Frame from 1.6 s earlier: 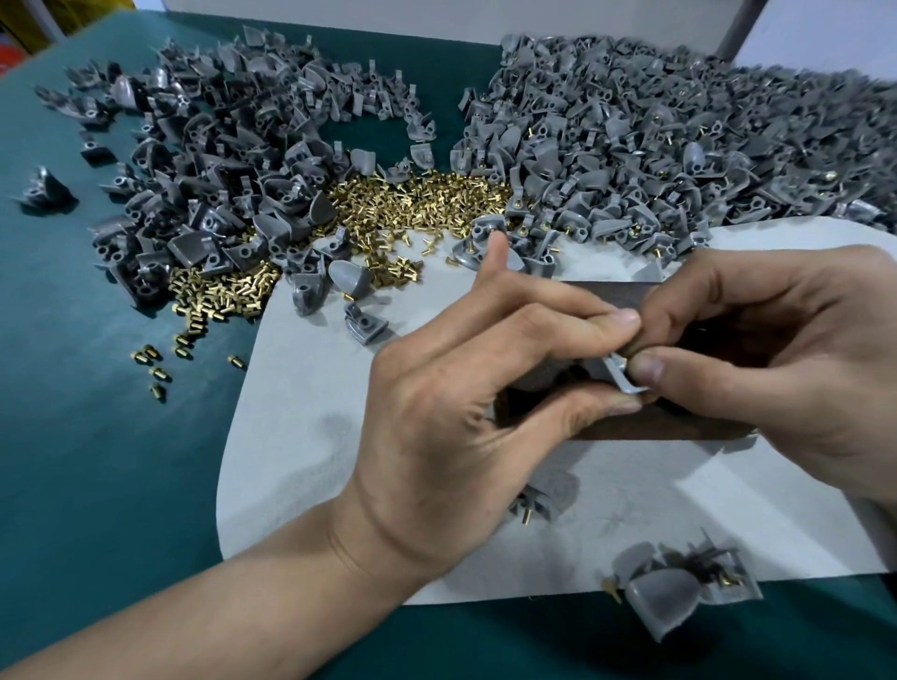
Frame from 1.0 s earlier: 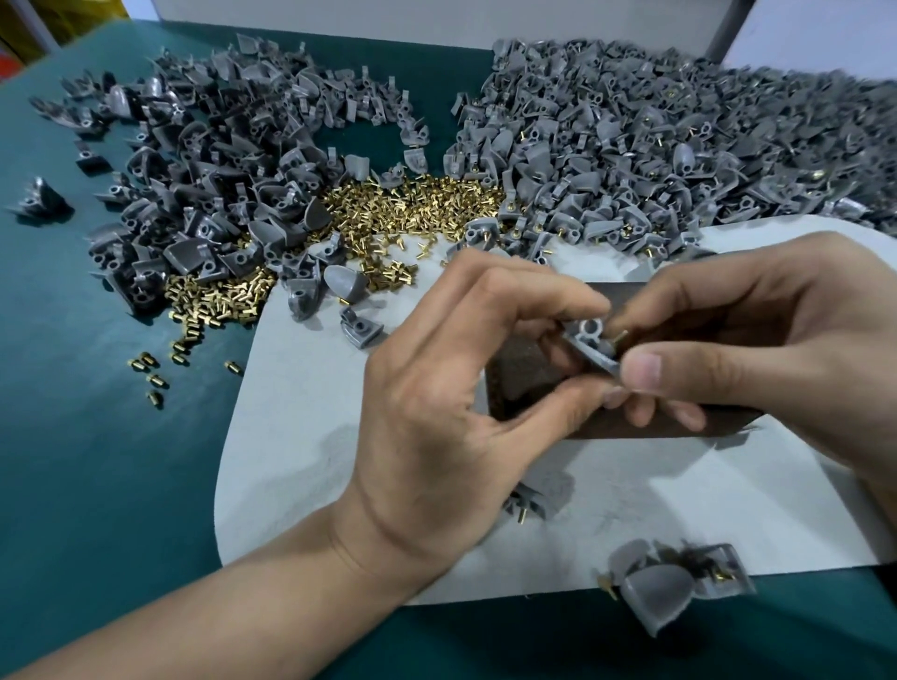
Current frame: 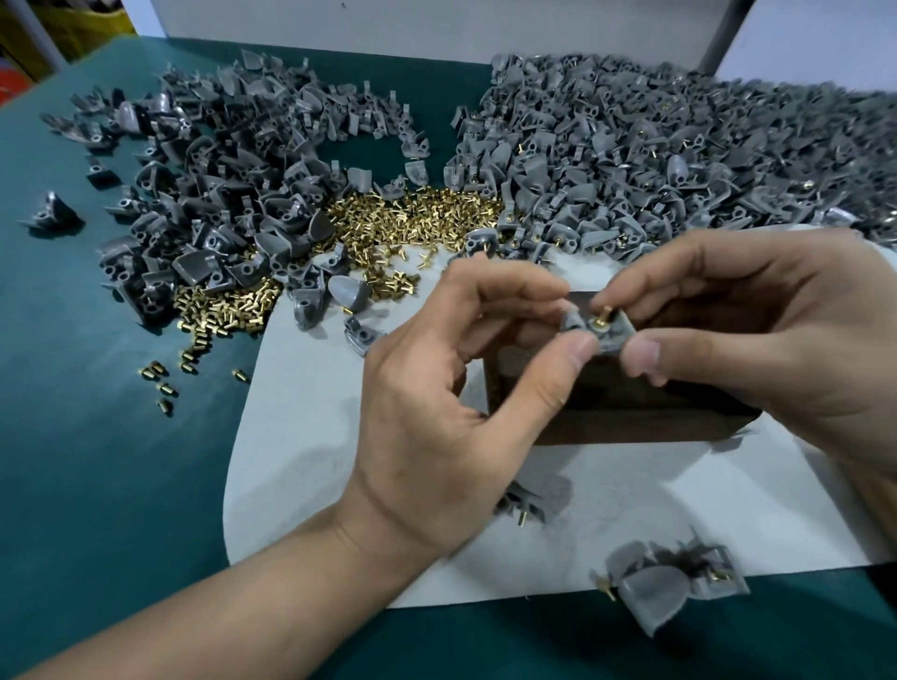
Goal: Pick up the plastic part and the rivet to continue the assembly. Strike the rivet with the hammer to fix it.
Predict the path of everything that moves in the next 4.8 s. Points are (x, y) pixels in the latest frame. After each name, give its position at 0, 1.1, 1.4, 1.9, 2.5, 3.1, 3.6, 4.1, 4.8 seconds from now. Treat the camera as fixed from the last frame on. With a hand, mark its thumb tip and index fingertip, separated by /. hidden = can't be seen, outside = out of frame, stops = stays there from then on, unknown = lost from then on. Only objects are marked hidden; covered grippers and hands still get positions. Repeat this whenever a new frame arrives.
hammer with wooden handle: hidden outside outside outside (858, 497) (852, 421) (881, 432) (868, 441) (856, 378)
gray plastic part: (598, 329) (599, 369) (601, 365) (602, 366) (582, 361) (601, 367) (604, 359) (608, 359) (589, 346)
brass rivet: (601, 320) (608, 356) (605, 354) (601, 358) (602, 357) (603, 357) (602, 349) (606, 346) (589, 342)
left hand: (580, 325)/(565, 285) (572, 365)/(573, 367) (573, 363)/(567, 375) (575, 366)/(569, 378) (573, 366)/(567, 383) (574, 366)/(570, 381) (578, 363)/(571, 381) (588, 356)/(583, 379) (568, 359)/(565, 352)
right hand: (618, 372)/(597, 307) outside unknown

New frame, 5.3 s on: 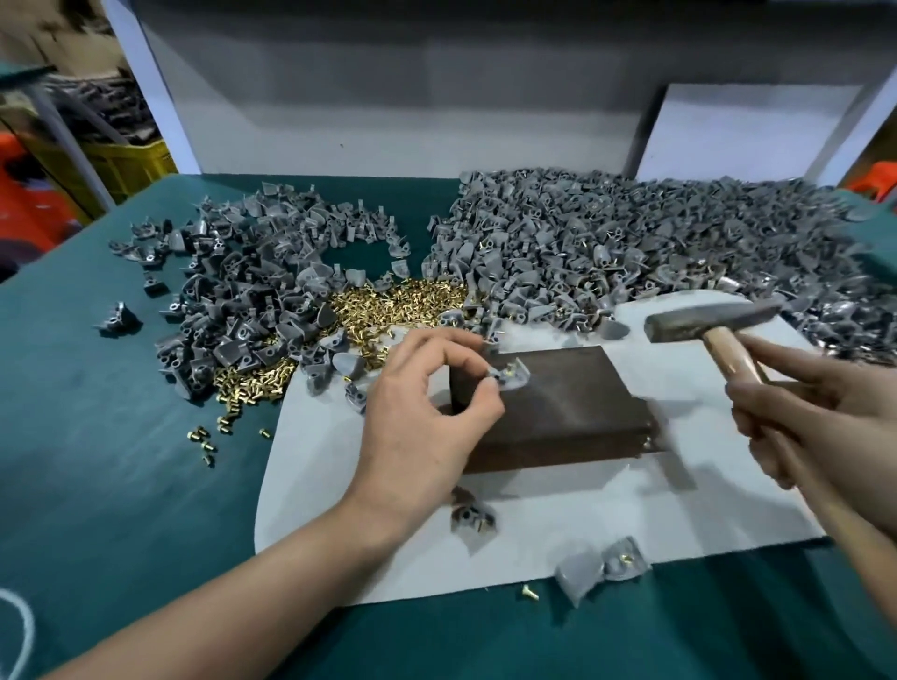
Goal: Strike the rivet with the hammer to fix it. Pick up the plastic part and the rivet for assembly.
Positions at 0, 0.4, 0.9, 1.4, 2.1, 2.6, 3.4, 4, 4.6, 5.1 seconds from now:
hammer with wooden handle: (757, 400) (791, 474) (722, 423) (726, 431) (744, 471) (739, 464) (676, 361) stops
gray plastic part: (510, 376) (603, 166) hidden hidden hidden hidden hidden hidden hidden hidden
gray plastic part: hidden hidden hidden (392, 237) (565, 397) (560, 396) (560, 396) (560, 395) (553, 404) (562, 406)
brass rivet: hidden hidden hidden hidden hidden hidden (598, 311) (574, 383) (556, 397) hidden
left hand: (495, 382)/(496, 385) (616, 169)/(599, 151) (339, 270)/(342, 268) (388, 242)/(387, 226) (563, 402)/(561, 387) (422, 326)/(435, 321) (595, 315)/(577, 272) (539, 377)/(539, 347) (550, 410)/(545, 398) (560, 408)/(554, 385)
right hand: (730, 381)/(724, 323) (752, 376)/(732, 376) (711, 440)/(718, 414) (705, 420)/(707, 388) (711, 413)/(713, 381) (708, 414)/(711, 384) (605, 342)/(599, 333) (571, 386)/(576, 384) (555, 402)/(556, 403) (561, 399)/(564, 406)

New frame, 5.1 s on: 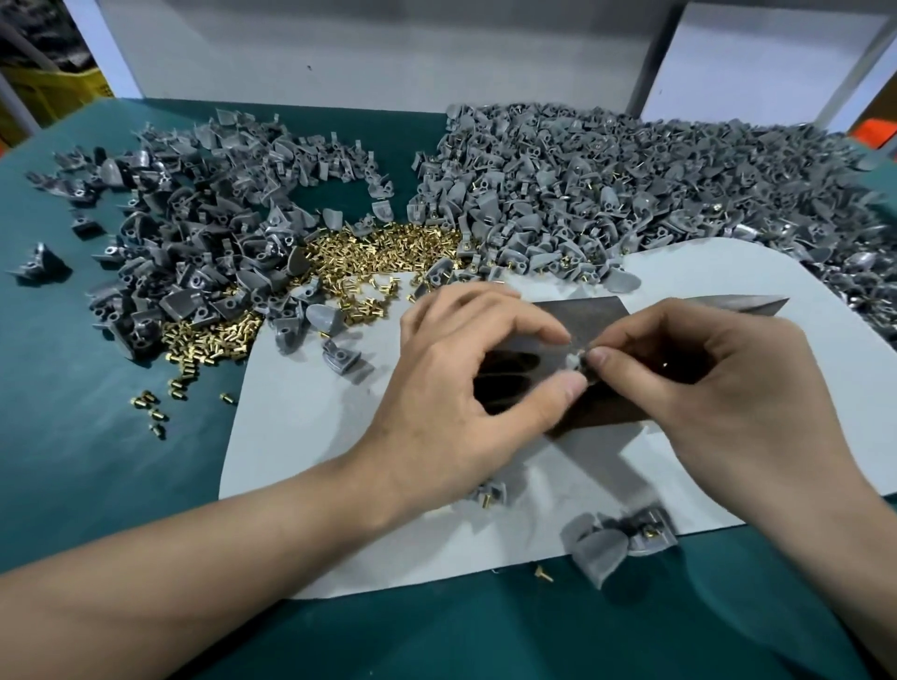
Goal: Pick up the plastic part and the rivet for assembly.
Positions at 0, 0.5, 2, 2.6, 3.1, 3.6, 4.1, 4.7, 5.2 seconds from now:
gray plastic part: (580, 365) (583, 370) (555, 334) (560, 341) (562, 344) (559, 348) (564, 348) stops
left hand: (582, 366)/(572, 339) (589, 372)/(596, 325) (558, 344)/(553, 263) (558, 351)/(568, 303) (558, 358)/(570, 315) (554, 360)/(564, 328) (564, 353)/(572, 315) (557, 360)/(568, 322) (550, 362)/(561, 321)
right hand: (582, 356)/(586, 363) (590, 357)/(606, 378) (581, 355)/(576, 357) (581, 352)/(582, 355) (559, 352)/(579, 358) (574, 360)/(570, 360) (581, 364)/(582, 362) (566, 358)/(587, 369) (590, 364)/(586, 369)

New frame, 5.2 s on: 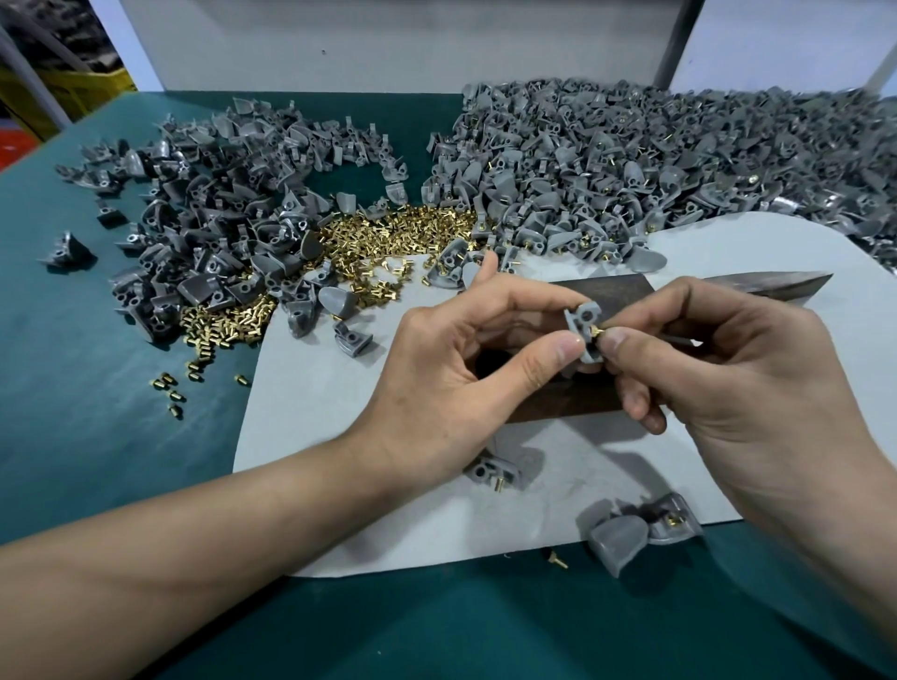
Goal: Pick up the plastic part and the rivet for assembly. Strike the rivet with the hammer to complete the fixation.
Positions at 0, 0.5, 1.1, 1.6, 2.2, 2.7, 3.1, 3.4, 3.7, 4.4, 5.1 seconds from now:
hammer with wooden handle: (768, 286) (768, 286) (768, 286) (768, 286) (768, 286) (768, 286) (768, 286) (768, 286) (768, 286) (870, 330) (707, 331)
gray plastic part: (584, 332) (585, 334) (589, 341) (588, 338) (584, 338) (587, 341) (585, 343) (583, 332) (584, 331) (577, 339) (570, 345)
brass rivet: (596, 332) (597, 338) (597, 349) (596, 342) (593, 342) (596, 348) (594, 349) (599, 330) (598, 328) (578, 334) (574, 343)
left hand: (565, 341)/(577, 298) (580, 342)/(595, 297) (582, 347)/(592, 299) (580, 347)/(584, 278) (571, 345)/(584, 280) (582, 353)/(594, 306) (580, 354)/(592, 302) (573, 344)/(585, 300) (570, 349)/(569, 317) (564, 345)/(554, 348) (560, 353)/(552, 367)
right hand: (606, 340)/(602, 347) (590, 334)/(607, 350) (584, 352)/(614, 364) (582, 348)/(613, 358) (582, 348)/(607, 364) (576, 353)/(611, 362) (595, 362)/(605, 366) (627, 329)/(605, 328) (736, 359)/(787, 349) (761, 315)/(735, 313) (659, 284)/(697, 365)

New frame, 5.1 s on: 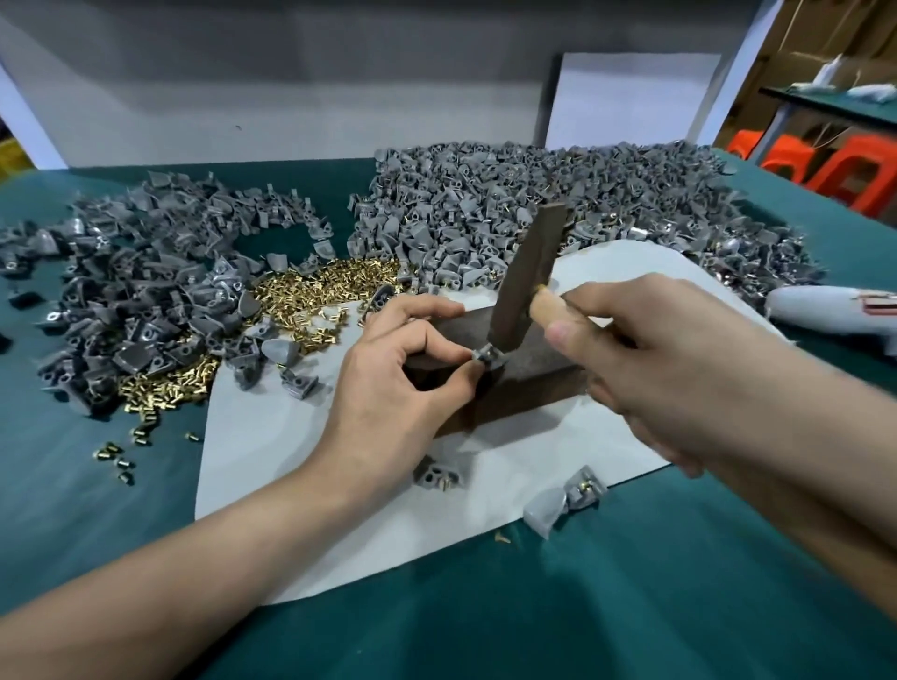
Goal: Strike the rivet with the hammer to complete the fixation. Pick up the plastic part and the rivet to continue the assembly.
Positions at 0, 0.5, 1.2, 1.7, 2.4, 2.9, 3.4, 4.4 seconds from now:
hammer with wooden handle: (575, 329) (584, 262) (644, 262) (621, 278) (590, 298) (541, 278) (694, 358) (657, 367)
gray plastic part: (488, 358) (495, 352) (491, 345) (492, 355) (477, 350) (482, 353) (462, 348) hidden
brass rivet: (491, 355) (494, 348) (488, 341) (492, 345) (475, 346) (482, 349) (462, 343) hidden
left hand: (482, 365)/(476, 376) (481, 362)/(478, 372) (478, 359)/(477, 358) (473, 353)/(473, 354) (471, 357)/(463, 347) (475, 357)/(461, 360) (456, 353)/(439, 357) (243, 246)/(228, 245)
right hand: (536, 300)/(572, 355) (548, 265)/(567, 321) (614, 233)/(587, 275) unknown

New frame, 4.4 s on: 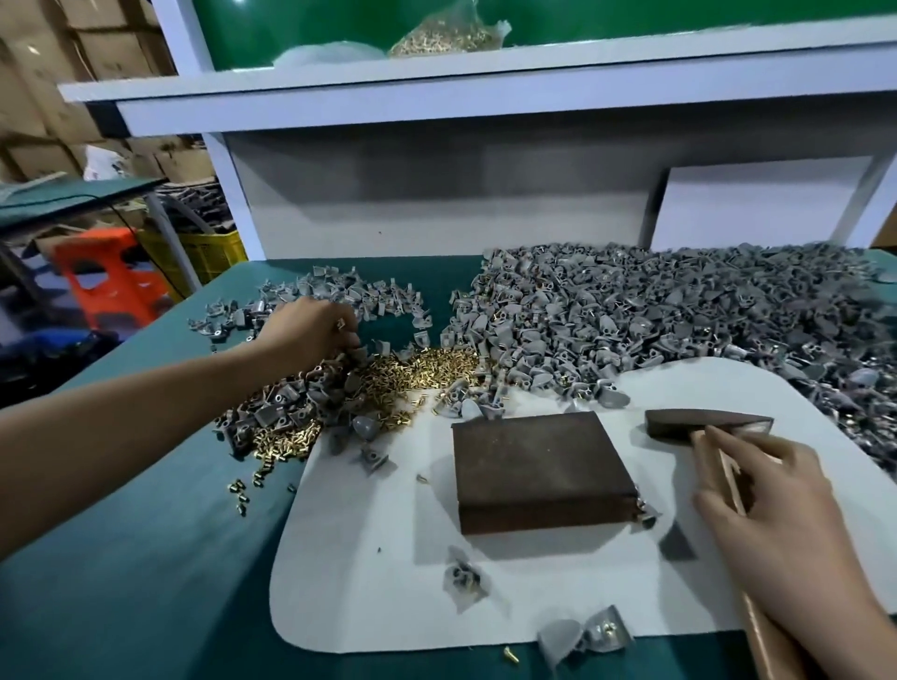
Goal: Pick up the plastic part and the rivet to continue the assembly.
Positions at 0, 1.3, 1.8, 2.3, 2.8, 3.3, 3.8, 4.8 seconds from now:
hammer with wooden handle: (732, 512) (734, 544) (737, 541) (714, 426) stops
gray plastic part: (342, 325) (510, 449) (510, 449) (510, 449) (510, 449) (549, 473) (549, 476) (532, 472)
brass rivet: hidden hidden hidden (548, 466) (584, 452) (543, 473) stops
left hand: (358, 334)/(349, 332) (386, 400)/(403, 385) (385, 400)/(395, 396) (546, 469)/(539, 454) (524, 466)/(500, 423) (524, 464)/(526, 440) (528, 470)/(528, 468) (525, 467)/(533, 464)
right hand: (701, 493)/(699, 433) (701, 495)/(688, 434) (700, 491)/(686, 436) (533, 484)/(543, 464) (589, 461)/(585, 459) (546, 481)/(538, 483) (536, 478)/(539, 485) (534, 473)/(530, 477)

